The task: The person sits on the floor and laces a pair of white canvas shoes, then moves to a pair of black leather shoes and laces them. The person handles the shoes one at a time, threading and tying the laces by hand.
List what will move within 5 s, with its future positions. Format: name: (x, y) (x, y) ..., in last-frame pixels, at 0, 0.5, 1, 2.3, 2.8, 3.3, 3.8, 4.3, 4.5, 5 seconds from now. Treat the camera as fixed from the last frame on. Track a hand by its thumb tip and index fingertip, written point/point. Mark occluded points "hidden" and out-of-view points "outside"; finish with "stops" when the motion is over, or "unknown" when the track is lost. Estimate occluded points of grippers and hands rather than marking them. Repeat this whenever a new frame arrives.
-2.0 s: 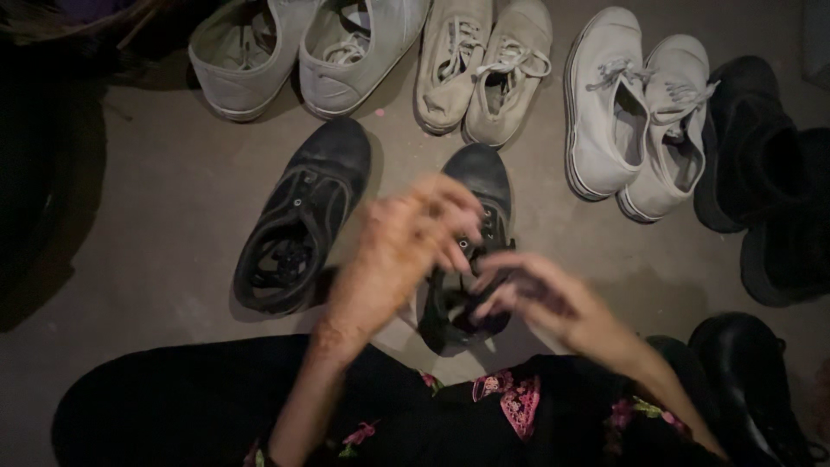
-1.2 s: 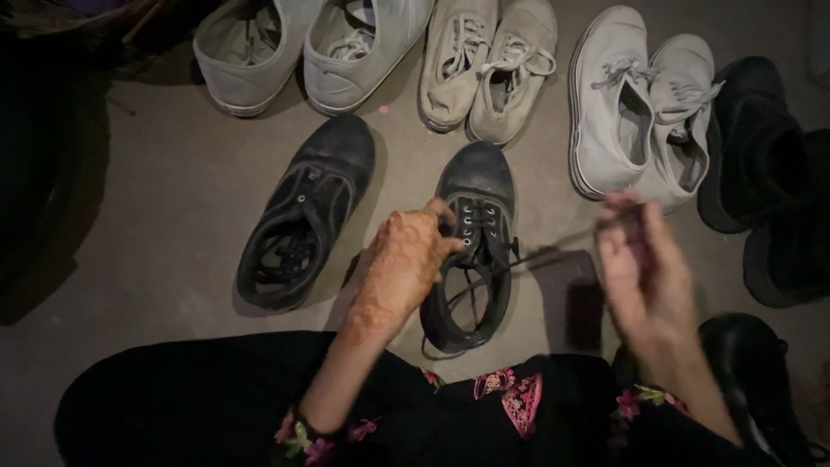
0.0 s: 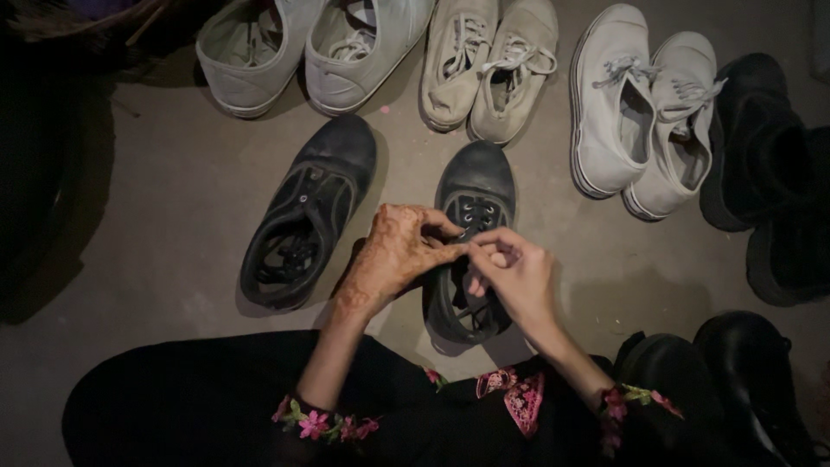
black shoelace: (476, 231) (461, 230) (479, 226) (481, 220) stops
left hand: (465, 250)/(457, 231) (296, 138)/(307, 129) (447, 238)/(437, 223) (462, 264)/(454, 211) (450, 257)/(439, 214) (452, 258)/(439, 216) (445, 255)/(436, 216) stops
right hand: (473, 248)/(470, 244) (524, 229)/(515, 219) (513, 239)/(516, 232) (495, 224)/(500, 205) (498, 200)/(508, 213) (505, 213)/(518, 202) (495, 217)/(495, 216) (519, 194)/(518, 181) (532, 188)/(518, 184) (515, 195)/(501, 207)

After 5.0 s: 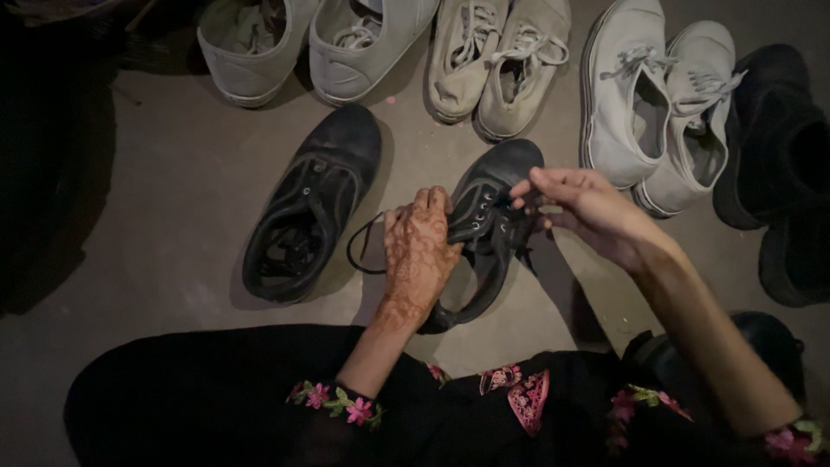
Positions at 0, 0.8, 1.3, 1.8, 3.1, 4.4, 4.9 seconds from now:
left hand: (458, 239)/(446, 206) (460, 244)/(447, 204) (459, 242)/(444, 202) (459, 245)/(446, 205) (468, 223)/(462, 209) (408, 196)/(397, 190) (427, 212)/(417, 183)
right hand: (529, 184)/(513, 196) (492, 217)/(504, 208) (489, 210)/(499, 201) (490, 223)/(498, 217) (526, 190)/(526, 178) (553, 207)/(555, 205) (514, 194)/(518, 176)

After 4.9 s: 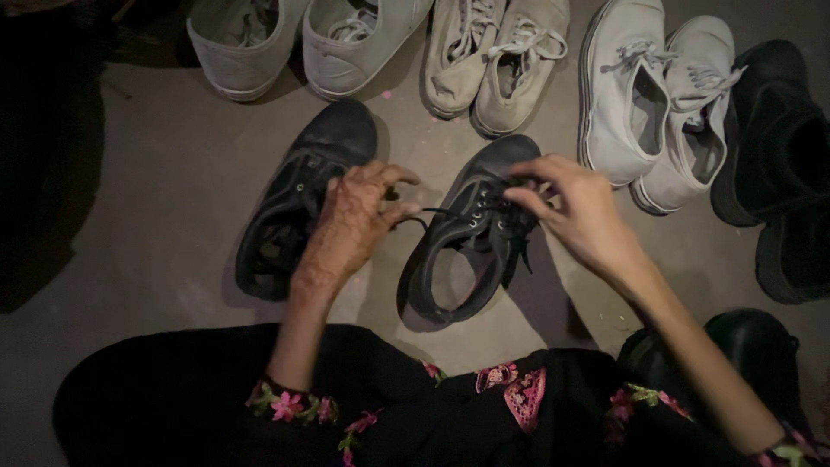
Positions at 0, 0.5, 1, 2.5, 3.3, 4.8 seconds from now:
left hand: (426, 212)/(416, 182) (472, 247)/(467, 209) (466, 242)/(460, 212) (467, 242)/(458, 214) (474, 239)/(466, 212) (469, 234)/(463, 217)
right hand: (514, 194)/(518, 175) (522, 181)/(519, 200) (525, 194)/(528, 144) (527, 199)/(522, 178) (541, 137)/(544, 181) (517, 257)/(515, 230)

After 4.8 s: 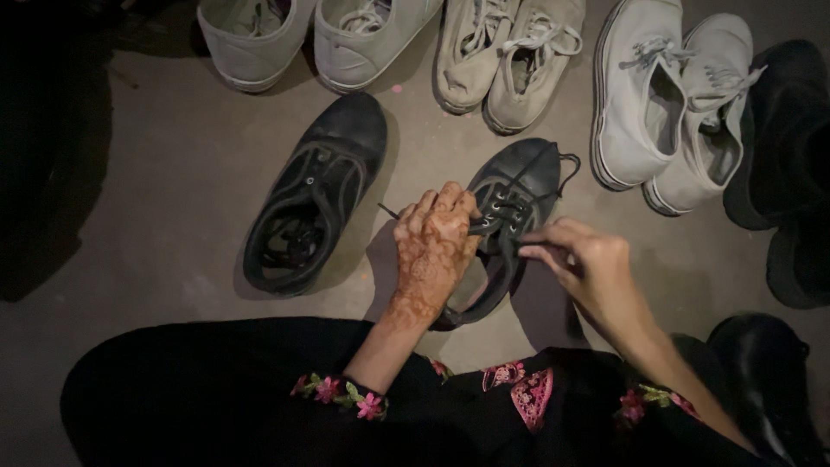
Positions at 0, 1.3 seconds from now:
right hand: (526, 257)/(525, 230) (538, 211)/(534, 196)

